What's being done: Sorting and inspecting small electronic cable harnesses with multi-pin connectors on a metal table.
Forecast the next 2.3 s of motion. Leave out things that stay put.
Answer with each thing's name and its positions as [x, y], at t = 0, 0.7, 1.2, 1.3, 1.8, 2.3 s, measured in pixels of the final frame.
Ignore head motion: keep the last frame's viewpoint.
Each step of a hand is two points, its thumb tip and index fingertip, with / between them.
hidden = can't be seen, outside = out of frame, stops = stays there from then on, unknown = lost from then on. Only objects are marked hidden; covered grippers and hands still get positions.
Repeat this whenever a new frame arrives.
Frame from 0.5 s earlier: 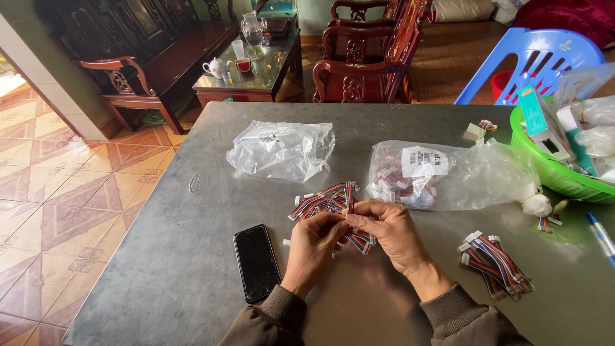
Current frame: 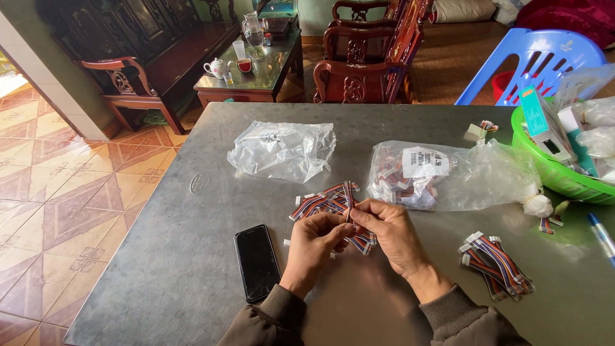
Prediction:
left hand: [352, 225]/[351, 228] [356, 232]/[357, 234] [356, 229]/[352, 234] [358, 230]/[354, 236] stops
right hand: [352, 212]/[347, 218] [352, 224]/[350, 219] [350, 215]/[351, 223] [352, 214]/[353, 221] [349, 217]/[354, 225] [349, 213]/[360, 225]

